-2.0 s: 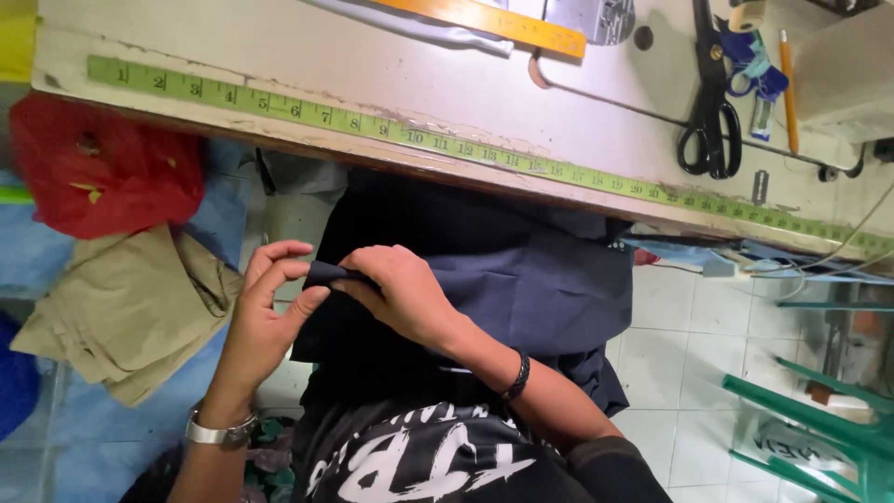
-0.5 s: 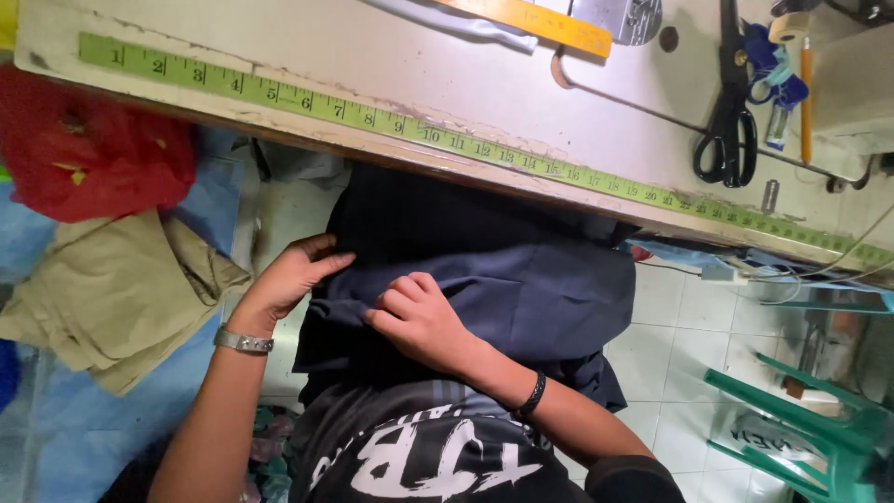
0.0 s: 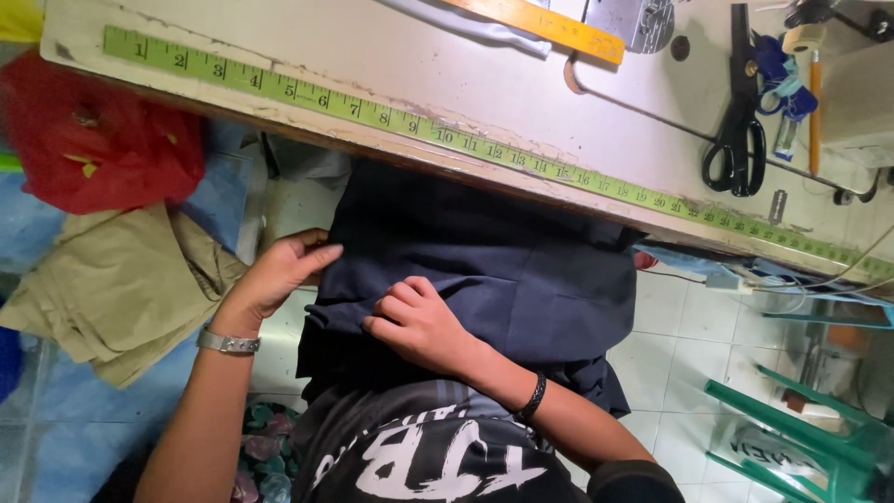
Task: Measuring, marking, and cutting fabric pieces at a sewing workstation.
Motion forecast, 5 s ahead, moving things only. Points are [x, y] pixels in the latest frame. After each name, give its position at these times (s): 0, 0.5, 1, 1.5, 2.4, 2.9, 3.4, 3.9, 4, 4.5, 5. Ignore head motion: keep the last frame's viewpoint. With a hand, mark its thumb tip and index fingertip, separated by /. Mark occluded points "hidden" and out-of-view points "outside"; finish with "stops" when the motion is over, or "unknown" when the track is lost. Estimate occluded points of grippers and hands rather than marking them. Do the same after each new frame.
dark navy garment: [482, 277] [477, 278] [473, 277] [463, 286] [468, 286] [471, 282] [471, 280] [474, 287] [474, 279] stops
left hand: [338, 249]/[342, 245] [333, 261]/[335, 258] [326, 242]/[342, 248] [340, 239]/[342, 238] [353, 228]/[350, 222] [360, 218]/[350, 216] [352, 213]/[345, 217] [354, 219]/[348, 219] [354, 217]/[347, 218] [327, 206]/[339, 210] [340, 215]/[349, 221]
right hand: [370, 331]/[370, 325] [358, 318]/[367, 307] [360, 268]/[362, 245] [539, 307]/[559, 274] [607, 302]/[598, 319] [610, 300]/[600, 316] [618, 301]/[608, 318] [605, 301]/[601, 315] [609, 295]/[616, 302] [385, 274]/[373, 233] [380, 273]/[371, 232]

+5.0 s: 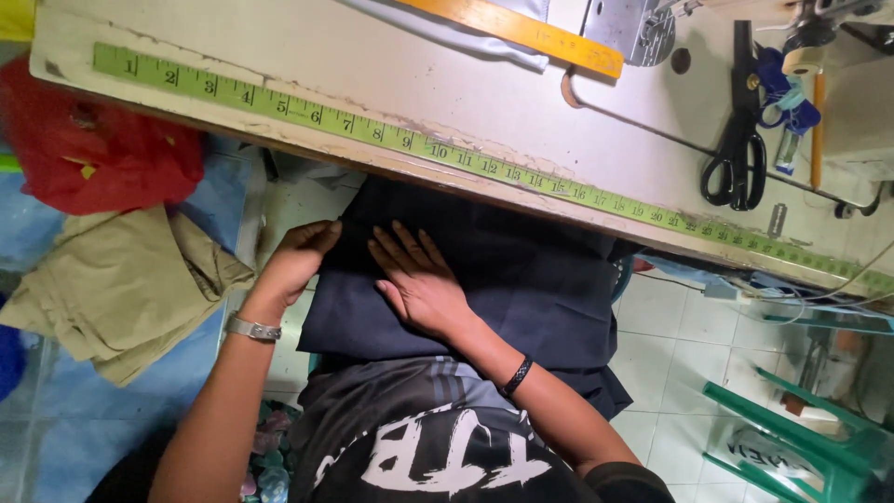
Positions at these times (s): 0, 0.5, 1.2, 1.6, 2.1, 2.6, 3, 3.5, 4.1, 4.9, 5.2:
dark navy garment: [472, 282] [471, 288] [472, 287] [475, 287] [474, 287] [478, 282] [490, 287] [560, 370] stops
left hand: [338, 223]/[347, 229] [317, 293]/[321, 275] [330, 276]/[322, 253] [339, 266]/[324, 253] [337, 262]/[329, 259] [354, 245]/[346, 237] [375, 266]/[380, 255] [574, 385]/[591, 368] [568, 307]/[563, 298] [538, 317]/[526, 270] [562, 399]/[574, 393]
right hand: [377, 284]/[369, 243] [377, 285]/[369, 244] [377, 285]/[369, 244] [379, 282]/[371, 243] [379, 281]/[373, 241] [381, 280]/[375, 240] [393, 283]/[386, 240] [725, 87]/[695, 66] [614, 92]/[605, 72] [654, 87]/[647, 66] [668, 85]/[671, 64]

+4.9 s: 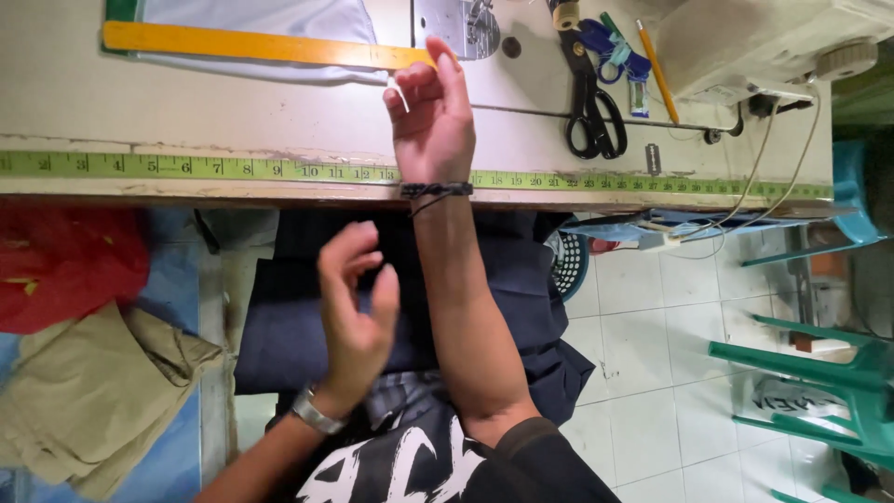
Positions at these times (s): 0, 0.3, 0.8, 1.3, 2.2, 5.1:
dark navy garment: [402, 305] [402, 305] [402, 305] [402, 305] [425, 302] outside
left hand: [391, 273]/[369, 235] [444, 347]/[452, 337] [470, 343]/[470, 332] [486, 360]/[482, 322] [318, 262]/[304, 254] outside
right hand: [439, 58]/[427, 43] [466, 57]/[462, 40] [500, 74]/[499, 57] [538, 93]/[532, 74] [515, 356]/[556, 271] unknown

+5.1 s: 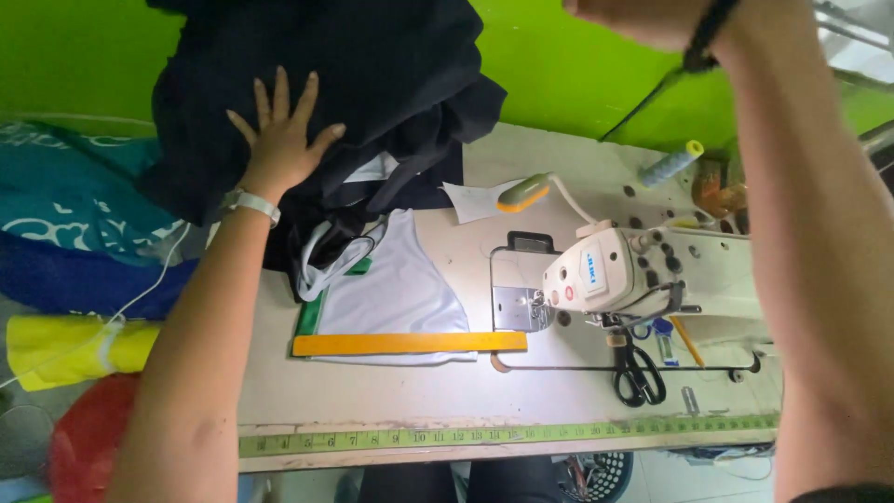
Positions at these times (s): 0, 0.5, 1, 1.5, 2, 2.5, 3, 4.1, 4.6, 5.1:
dark navy garment: [321, 91] [329, 199] [329, 199] [329, 199] [329, 199] [329, 199] [329, 199] hidden hidden hidden
white sleeve piece with green cuff: [384, 296] [384, 296] [383, 279] [401, 325] [410, 334] [411, 331] [443, 349] [406, 339] stops
yellow ruler: [409, 342] [409, 342] [414, 334] [413, 378] [499, 396] [521, 372] [487, 400] [441, 420] [459, 417] [443, 413]
crumpled black and white fabric piece: [324, 251] [324, 251] [324, 251] [324, 251] [324, 251] [324, 251] [330, 271] [317, 273] stops
left hand: [340, 127]/[313, 76] [336, 354]/[340, 335] [436, 371]/[425, 340] [465, 410]/[448, 361] [397, 307]/[404, 280] [428, 341]/[418, 307] [386, 333]/[392, 305] [383, 415]/[380, 388] [386, 416]/[390, 386] [351, 453]/[360, 432]

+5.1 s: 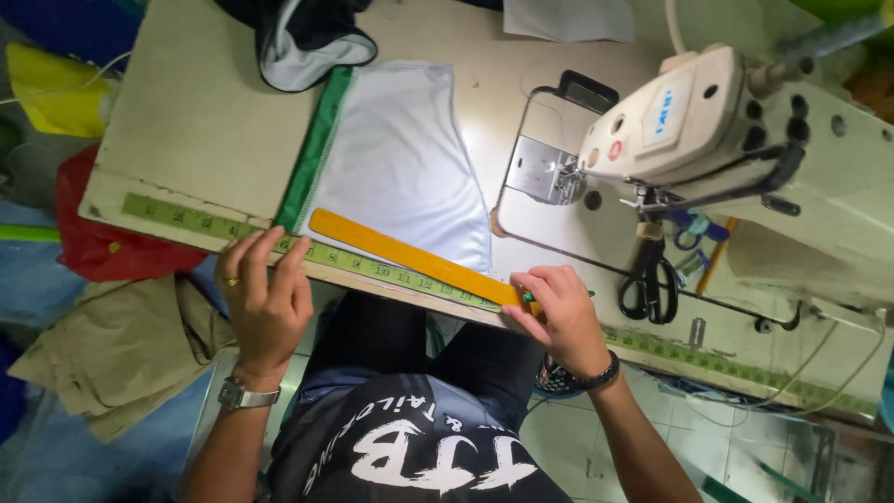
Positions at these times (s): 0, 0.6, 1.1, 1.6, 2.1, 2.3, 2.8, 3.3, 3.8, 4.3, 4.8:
yellow ruler: [419, 261] [389, 257] [393, 255] [394, 255] [406, 256] [405, 256] [397, 256] [397, 259] stops
green pen: [556, 295] [526, 289] [537, 290] [538, 307] [554, 298] [534, 307] [547, 304] [544, 306] [548, 309] [537, 310] [536, 307]
left hand: [293, 258]/[307, 239] [312, 271]/[328, 253] [374, 274]/[385, 252] [384, 276]/[394, 248] [386, 274]/[398, 248] [395, 272]/[404, 245] [263, 229]/[274, 214] [293, 247]/[314, 232] [263, 248]/[280, 225] [290, 257]/[301, 236] [445, 293]/[461, 264]
right hand: [509, 307]/[516, 278] [481, 300]/[482, 277] [488, 300]/[492, 272] [516, 301]/[499, 279] [539, 286]/[527, 257] [497, 302]/[503, 276] [496, 302]/[504, 281] [494, 303]/[500, 287] [498, 306]/[506, 287] [489, 308]/[492, 287] [499, 303]/[496, 283]

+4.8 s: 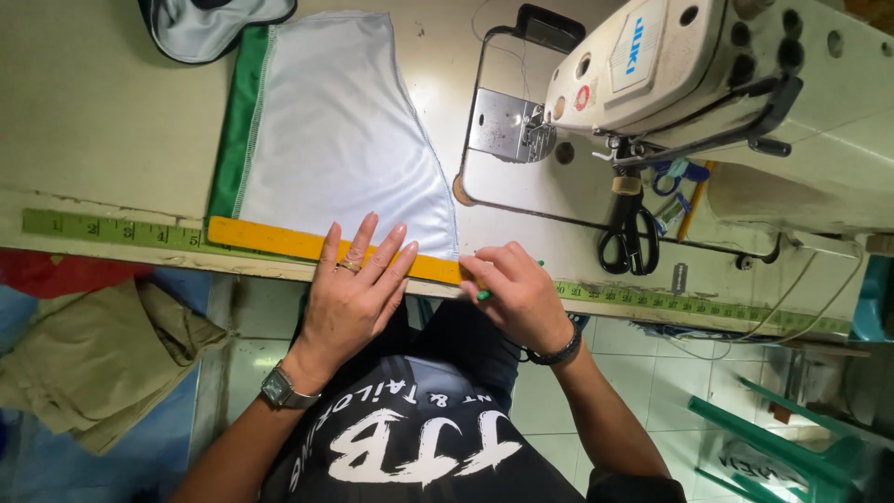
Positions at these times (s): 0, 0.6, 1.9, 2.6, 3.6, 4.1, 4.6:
white sleeve piece with green cuff: [328, 133] [328, 133] [328, 133] [332, 142] [353, 170] [363, 162] [369, 158]
yellow ruler: [346, 253] [352, 253] [357, 250] [581, 279] [676, 193] [684, 199] [684, 199]
black tailor's scissors: [629, 226] [629, 226] [629, 226] [629, 226] [629, 226] [631, 216] [627, 314]
green pen: [507, 281] [479, 241] [540, 249] [691, 356] hidden hidden hidden
left hand: [407, 279]/[420, 245] [414, 285]/[432, 252] [417, 289]/[430, 253] [415, 194]/[416, 156] [460, 174]/[441, 116] [450, 166]/[441, 117] [436, 195]/[424, 141]
right hand: [468, 281]/[462, 260] [466, 238]/[464, 238] [514, 247]/[503, 253] [660, 352]/[663, 349] [703, 160]/[703, 153] [618, 253]/[640, 232] [616, 389]/[592, 393]

